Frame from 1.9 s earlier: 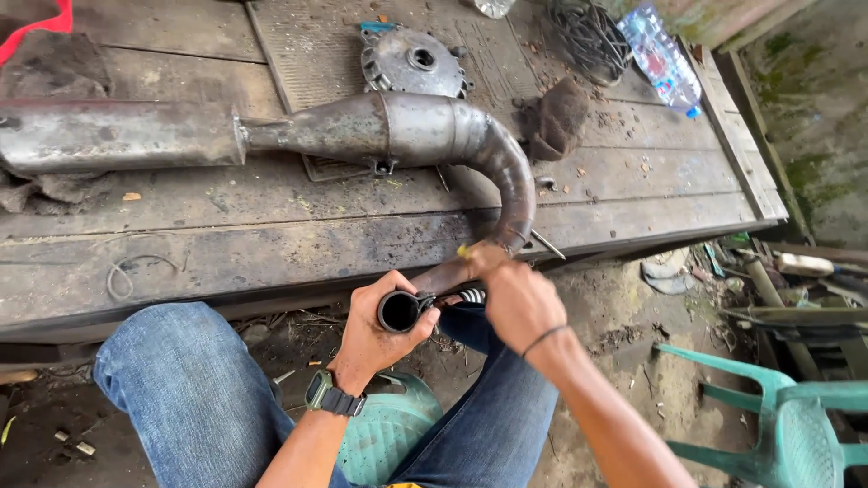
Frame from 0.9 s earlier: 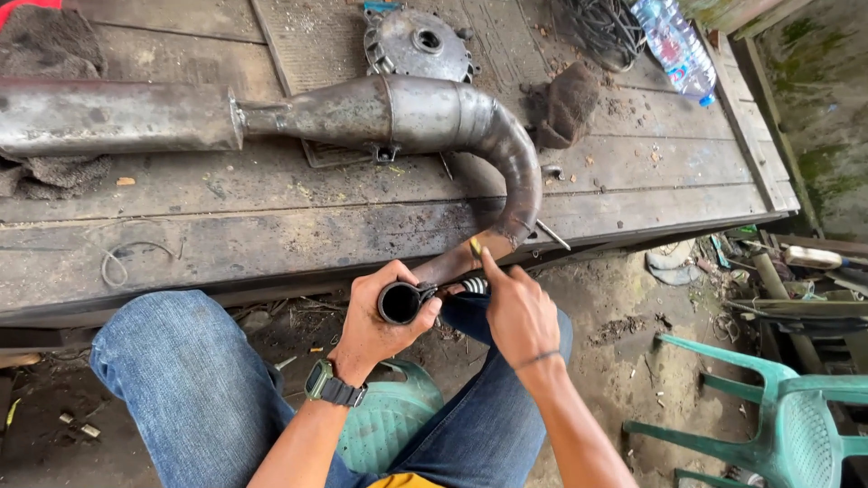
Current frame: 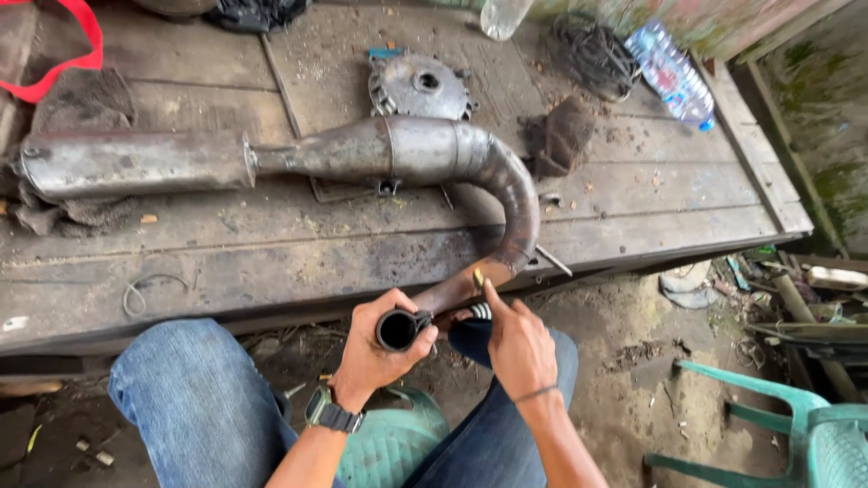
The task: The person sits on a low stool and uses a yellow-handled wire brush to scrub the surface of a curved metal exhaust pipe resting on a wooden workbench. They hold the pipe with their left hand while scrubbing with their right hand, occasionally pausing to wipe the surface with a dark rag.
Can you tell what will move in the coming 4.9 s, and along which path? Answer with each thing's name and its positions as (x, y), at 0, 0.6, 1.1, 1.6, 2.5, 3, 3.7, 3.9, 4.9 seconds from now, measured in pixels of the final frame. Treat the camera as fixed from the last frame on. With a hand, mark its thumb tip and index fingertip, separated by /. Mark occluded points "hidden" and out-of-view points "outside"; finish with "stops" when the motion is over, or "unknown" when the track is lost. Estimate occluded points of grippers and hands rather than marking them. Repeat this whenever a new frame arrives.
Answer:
yellow-handled wire brush: (480, 281) (477, 267) (473, 265) (473, 264) (483, 297) (478, 305) (511, 317) (481, 306) (480, 315)
curved metal exhaust pipe: (384, 149) (420, 152) (414, 150) (386, 151) (402, 148) (415, 151) (414, 147) (422, 148) (441, 154)
right hand: (501, 320)/(488, 280) (481, 321)/(484, 270) (487, 312)/(480, 266) (491, 309)/(480, 268) (490, 321)/(487, 296) (488, 334)/(483, 308) (506, 329)/(535, 295) (481, 329)/(503, 275) (497, 327)/(482, 264)

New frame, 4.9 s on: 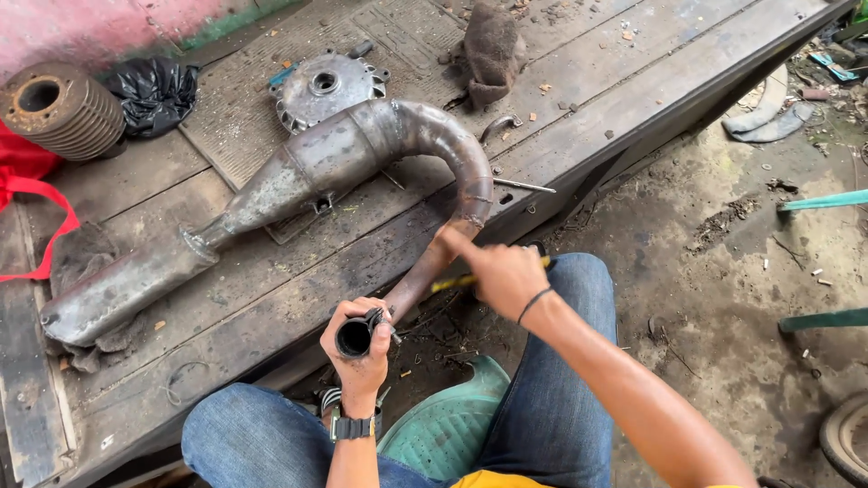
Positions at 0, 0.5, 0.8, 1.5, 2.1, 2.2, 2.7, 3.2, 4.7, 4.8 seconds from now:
yellow-handled wire brush: (461, 282) (437, 290) (439, 298) (459, 289) (491, 242) (486, 238) (456, 245) (466, 274) (467, 235) (456, 239)
curved metal exhaust pipe: (306, 168) (311, 166) (317, 162) (314, 165) (293, 169) (291, 171) (283, 175) (286, 168) (286, 173) (286, 175)
right hand: (484, 285)/(440, 234) (453, 292)/(460, 245) (448, 298)/(458, 251) (453, 298)/(458, 252) (501, 260)/(497, 234) (493, 261)/(483, 238) (476, 270)/(461, 254) (471, 275)/(470, 266) (480, 269)/(472, 260) (475, 263)/(468, 253)

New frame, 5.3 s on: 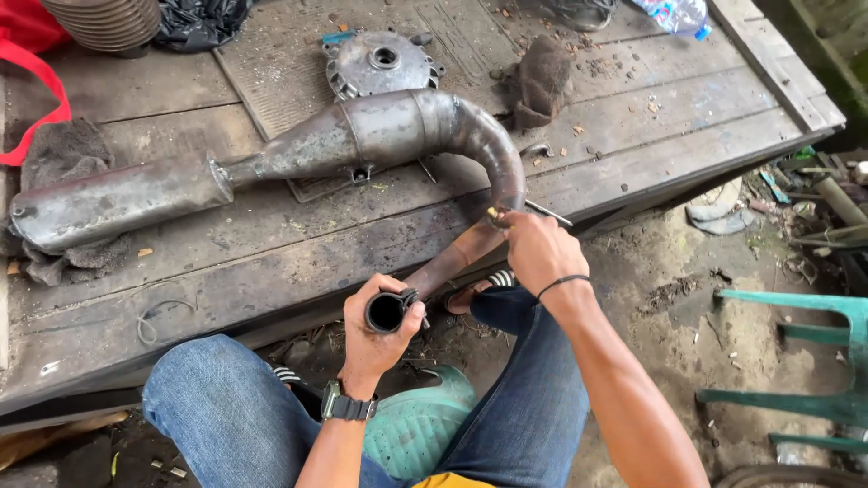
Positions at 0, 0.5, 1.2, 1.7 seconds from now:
yellow-handled wire brush: (495, 216) (479, 212) (448, 238) (480, 243)
right hand: (511, 247)/(500, 240) (486, 227)/(491, 215) (468, 236)/(466, 237) (490, 265)/(487, 224)

